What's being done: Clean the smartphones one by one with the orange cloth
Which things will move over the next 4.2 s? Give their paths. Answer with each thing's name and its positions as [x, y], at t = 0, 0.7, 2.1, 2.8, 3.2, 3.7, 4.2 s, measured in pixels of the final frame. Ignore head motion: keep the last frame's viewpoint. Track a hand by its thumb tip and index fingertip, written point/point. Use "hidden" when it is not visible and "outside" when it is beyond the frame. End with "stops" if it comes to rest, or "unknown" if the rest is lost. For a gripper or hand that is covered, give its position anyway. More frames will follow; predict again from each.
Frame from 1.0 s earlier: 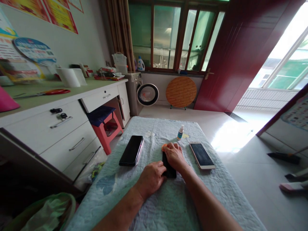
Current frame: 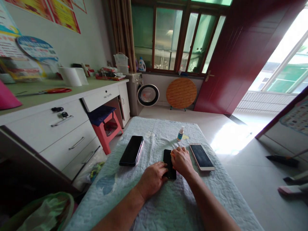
orange cloth: [172, 153] [164, 151] [165, 149] [177, 158] [184, 182] [173, 155] [169, 154]
right hand: [173, 154]/[173, 156] [165, 153]/[162, 156] [165, 151]/[164, 152] [177, 154]/[177, 156] [178, 171]/[178, 176] [173, 157]/[171, 157] [171, 156]/[168, 160]

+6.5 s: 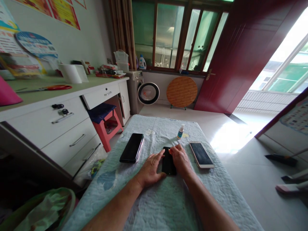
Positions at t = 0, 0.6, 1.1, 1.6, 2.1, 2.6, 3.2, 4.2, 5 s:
orange cloth: [170, 151] [166, 154] [167, 151] [172, 149] [175, 163] [174, 151] [168, 170] [169, 175] [175, 177]
left hand: [165, 175]/[166, 150] [166, 175]/[165, 151] [167, 175]/[169, 163] [166, 175]/[169, 164] [167, 174]/[168, 163] [165, 174]/[168, 162] [165, 172]/[168, 154] [162, 167]/[169, 163] [160, 168]/[168, 163]
right hand: [171, 150]/[170, 154] [167, 155]/[164, 158] [168, 154]/[165, 157] [174, 153]/[168, 152] [177, 164]/[173, 164] [175, 150]/[171, 149] [169, 170]/[166, 174] [171, 176]/[166, 178] [175, 178]/[172, 177]

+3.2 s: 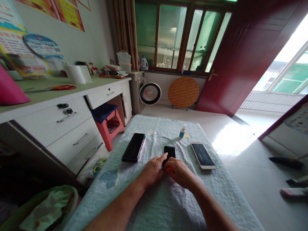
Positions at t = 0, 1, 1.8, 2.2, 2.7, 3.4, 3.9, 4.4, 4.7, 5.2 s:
orange cloth: [170, 170] [170, 175] [176, 177] [176, 173] [179, 179] [183, 189] [182, 187] [182, 185] [184, 179] [179, 173]
left hand: [167, 172]/[169, 154] [163, 167]/[171, 163] [162, 168]/[169, 163] [162, 169]/[170, 163] [162, 169]/[170, 161] [162, 168]/[170, 163] [163, 168]/[170, 161] [162, 168]/[170, 163] [161, 169]/[169, 163] [165, 173]/[169, 163]
right hand: [170, 170]/[167, 174] [172, 176]/[168, 177] [177, 178]/[173, 177] [176, 174]/[174, 174] [167, 171]/[163, 170] [173, 170]/[172, 173] [166, 171]/[162, 170] [175, 171]/[173, 173] [180, 166]/[178, 168] [177, 164]/[175, 167]

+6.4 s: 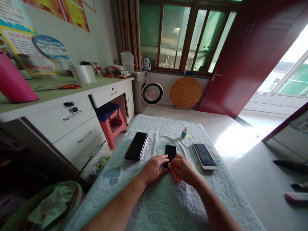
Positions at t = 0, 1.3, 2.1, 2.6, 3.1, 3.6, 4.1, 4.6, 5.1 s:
orange cloth: [175, 174] hidden [175, 152] [174, 159] [176, 162] [175, 152] [174, 157] [174, 152] [175, 152]
small black smartphone: [171, 157] [170, 157] [171, 158] [169, 160] [169, 160] [170, 160] [169, 160] [170, 160] [172, 164]
left hand: [169, 171]/[171, 162] [166, 170]/[167, 150] [167, 172]/[168, 159] [171, 176]/[169, 159] [171, 175]/[169, 159] [169, 175]/[169, 160] [172, 176]/[169, 156] [172, 177]/[169, 159] [170, 182]/[172, 164]
right hand: [173, 167]/[172, 171] [168, 159]/[163, 159] [176, 153]/[172, 154] [175, 160]/[175, 163] [176, 157]/[176, 161] [176, 156]/[171, 151] [175, 159]/[174, 160] [174, 157]/[172, 153] [177, 155]/[172, 152]

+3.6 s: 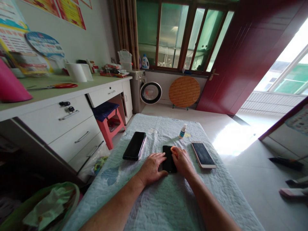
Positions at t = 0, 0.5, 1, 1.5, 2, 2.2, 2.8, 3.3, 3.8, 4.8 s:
orange cloth: [174, 151] [173, 157] [173, 152] [174, 151] [167, 150] [168, 149] [171, 146] [172, 146] [173, 146] [178, 159]
left hand: [168, 174]/[168, 159] [171, 175]/[168, 155] [171, 176]/[168, 158] [169, 181]/[170, 163] [171, 181]/[174, 164] [172, 179]/[173, 163] [171, 176]/[171, 160] [171, 176]/[171, 161] [170, 176]/[171, 160] [166, 174]/[168, 160]
right hand: [174, 155]/[170, 151] [174, 158]/[172, 159] [173, 156]/[170, 153] [176, 154]/[171, 151] [168, 155]/[164, 155] [168, 154]/[164, 153] [173, 146]/[170, 148] [165, 145]/[163, 147] [174, 145]/[173, 146] [175, 148]/[173, 151]

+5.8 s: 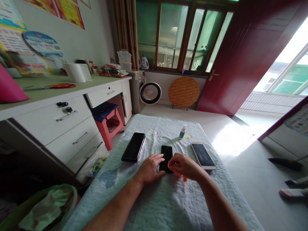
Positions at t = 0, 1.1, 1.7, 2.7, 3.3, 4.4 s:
left hand: [166, 174]/[166, 161] [165, 173]/[166, 165] [166, 173]/[165, 165] [164, 172]/[164, 147] [164, 172]/[162, 146] [166, 171]/[167, 165]
right hand: [174, 168]/[169, 169] [163, 149]/[159, 151] [163, 147]/[160, 148] [161, 170]/[158, 174] [164, 156]/[160, 159] [169, 144]/[168, 147]

